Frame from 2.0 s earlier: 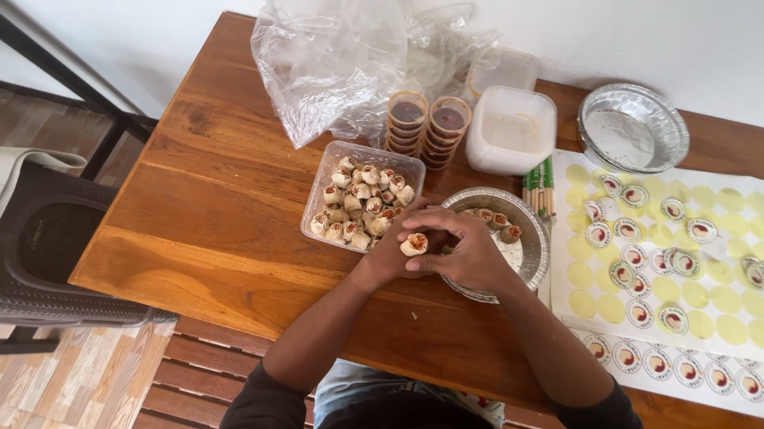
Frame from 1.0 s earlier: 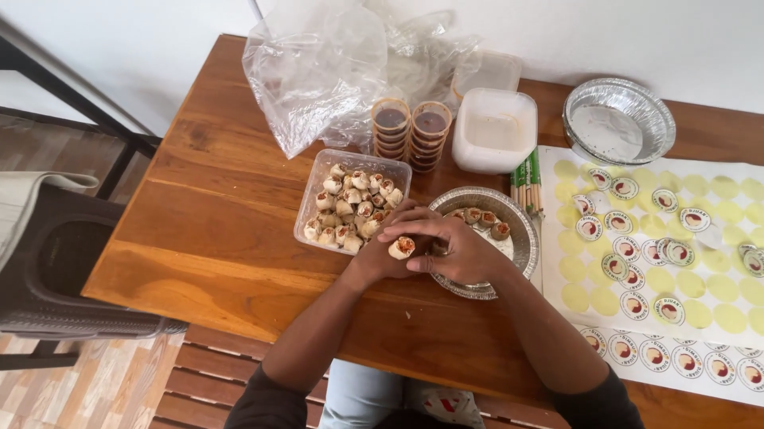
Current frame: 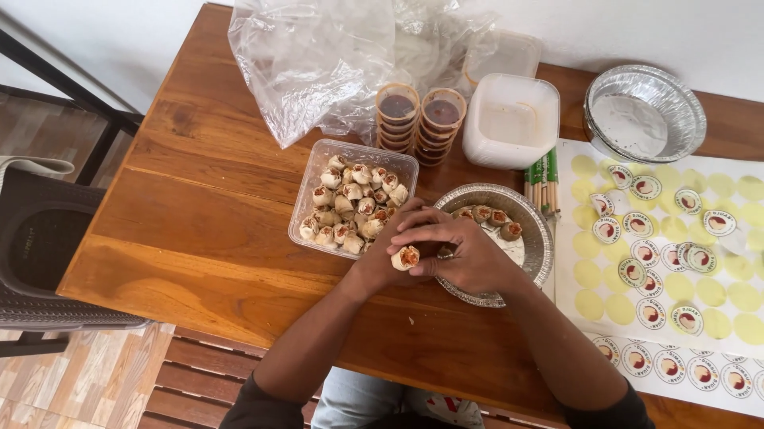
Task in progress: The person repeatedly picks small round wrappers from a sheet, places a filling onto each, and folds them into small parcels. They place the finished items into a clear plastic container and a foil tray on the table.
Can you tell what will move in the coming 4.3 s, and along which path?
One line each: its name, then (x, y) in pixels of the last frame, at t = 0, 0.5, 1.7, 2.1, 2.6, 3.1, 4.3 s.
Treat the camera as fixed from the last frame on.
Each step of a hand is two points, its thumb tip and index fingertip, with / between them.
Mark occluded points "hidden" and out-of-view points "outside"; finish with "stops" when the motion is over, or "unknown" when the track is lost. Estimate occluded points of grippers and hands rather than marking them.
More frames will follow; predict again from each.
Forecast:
small dumpling with red topping: (406, 257) (407, 254) (423, 237) (476, 187) (457, 201) (453, 198) (448, 195)
left hand: (449, 259)/(444, 227) (449, 259)/(444, 229) (447, 259)/(444, 235) (455, 209)/(454, 200) (436, 189)/(449, 188) (435, 193)/(441, 181) (440, 195)/(448, 171)
right hand: (406, 272)/(391, 239) (402, 272)/(391, 235) (414, 259)/(410, 218) (477, 195)/(463, 163) (452, 226)/(463, 179) (451, 213)/(456, 182) (445, 208)/(447, 184)

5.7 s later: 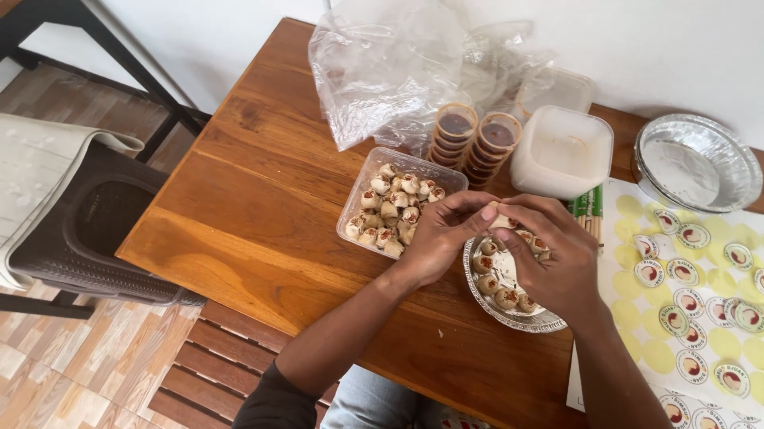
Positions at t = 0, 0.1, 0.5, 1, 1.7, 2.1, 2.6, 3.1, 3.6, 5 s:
small dumpling with red topping: (501, 218) (501, 215) (501, 223) (505, 223) (501, 232) (506, 233) (505, 235) (505, 235) (502, 235) (504, 244)
left hand: (494, 208)/(497, 197) (497, 213)/(498, 191) (493, 215)/(498, 201) (492, 212)/(500, 205) (490, 223)/(493, 219) (487, 227)/(496, 218) (487, 237)/(492, 222) (486, 243)/(490, 226) (486, 238)/(491, 224) (496, 242)/(498, 224)
right hand: (500, 225)/(498, 202) (501, 223)/(501, 202) (496, 230)/(500, 207) (503, 231)/(508, 207) (497, 242)/(503, 221) (504, 244)/(506, 221) (503, 245)/(505, 223) (505, 245)/(505, 222) (499, 246)/(503, 223) (498, 253)/(501, 229)

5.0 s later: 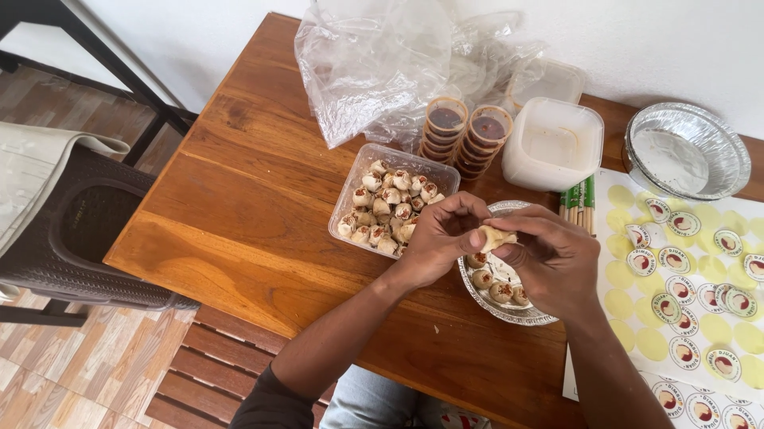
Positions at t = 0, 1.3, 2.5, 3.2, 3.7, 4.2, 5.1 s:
small dumpling with red topping: (497, 237) (544, 282) (541, 284) (540, 285) (541, 284) (541, 284) hidden
small dumpling with red topping: hidden hidden hidden hidden (416, 220) (413, 223) (524, 221)
left hand: (488, 236)/(490, 217) (506, 251)/(505, 236) (389, 211)/(397, 179) (391, 199)/(398, 188) (430, 233)/(430, 214) (426, 232)/(420, 225) (528, 228)/(527, 203)
right hand: (491, 247)/(493, 222) (526, 291)/(526, 276) (528, 293)/(519, 277) (525, 292)/(519, 275) (527, 293)/(519, 276) (527, 291)/(520, 273) (535, 259)/(559, 216)

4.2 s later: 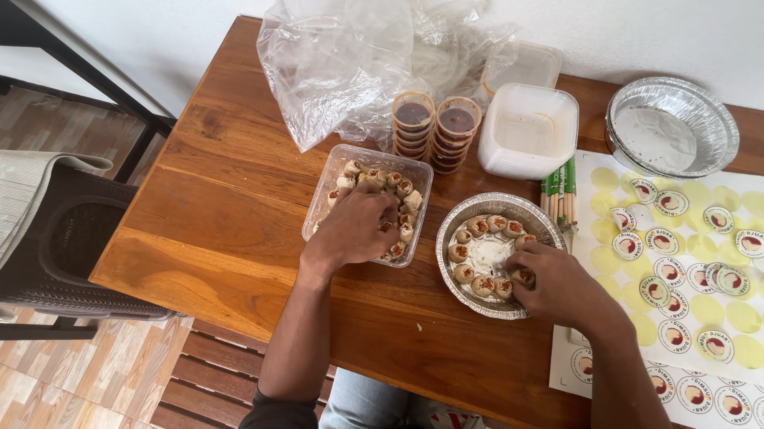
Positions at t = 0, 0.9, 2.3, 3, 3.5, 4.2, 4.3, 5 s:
small dumpling with red topping: (387, 223) (492, 216) (527, 227) (521, 226) (527, 227) (508, 236) stops
left hand: (399, 231)/(395, 224) (496, 223)/(495, 197) (512, 234)/(515, 218) (510, 234)/(519, 233) (509, 232)/(519, 239) (510, 223)/(515, 220) (511, 226)/(518, 220) (515, 234)/(516, 204)
right hand: (510, 284)/(504, 266) (508, 253)/(530, 208) (533, 237)/(533, 216) (533, 237)/(527, 218) (537, 235)/(533, 215) (510, 244)/(512, 226) stops

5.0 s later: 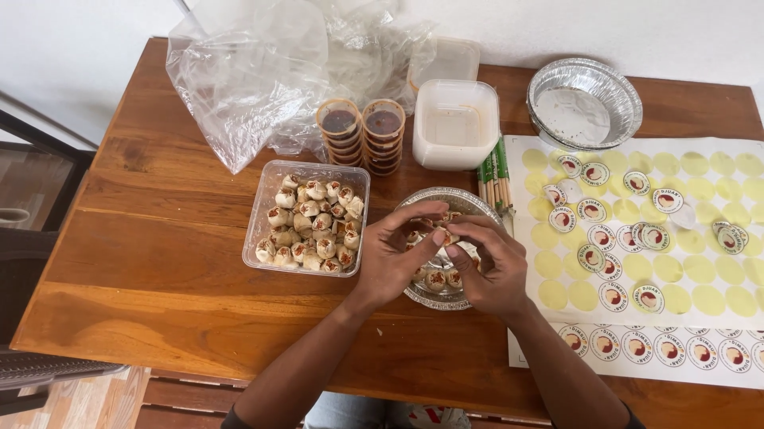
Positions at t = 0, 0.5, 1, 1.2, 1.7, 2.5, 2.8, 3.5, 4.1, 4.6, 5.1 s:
left hand: (448, 234)/(445, 204) (448, 234)/(446, 222) (437, 212)/(457, 215) (435, 222)/(450, 219) (435, 222)/(442, 214) (434, 221)/(437, 211) (434, 222)/(437, 211) (434, 223)/(438, 211) (428, 222)/(432, 209) (431, 222)/(435, 212) (435, 222)/(438, 213)
right hand: (451, 245)/(450, 227) (444, 242)/(449, 220) (454, 238)/(459, 216) (452, 237)/(455, 216) (444, 245)/(448, 228) (439, 252)/(443, 233) (440, 246)/(447, 229) (441, 248)/(448, 226) (449, 239)/(461, 212) (447, 238)/(456, 229) (455, 231)/(453, 232)

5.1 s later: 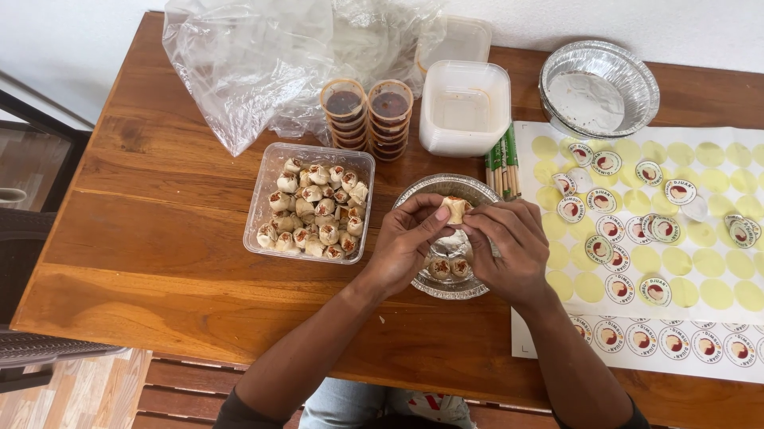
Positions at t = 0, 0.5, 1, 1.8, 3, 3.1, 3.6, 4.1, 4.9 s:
small dumpling with red topping: (455, 210) (453, 218) (452, 224) (450, 224) (455, 222) (458, 223) (461, 219) (461, 223) (462, 226)
left hand: (443, 209)/(446, 200) (443, 210)/(452, 199) (447, 215)/(457, 200) (445, 215)/(455, 200) (449, 215)/(455, 200) (453, 220)/(461, 203) (461, 231)/(461, 203) (448, 213)/(459, 203) (448, 214)/(457, 208)
right hand: (464, 219)/(462, 220) (466, 222)/(469, 220) (464, 226)/(466, 220) (465, 233)/(456, 219) (455, 233)/(464, 203) (460, 229)/(469, 204) (464, 227)/(468, 209) (463, 230)/(467, 214) (466, 233)/(471, 218)

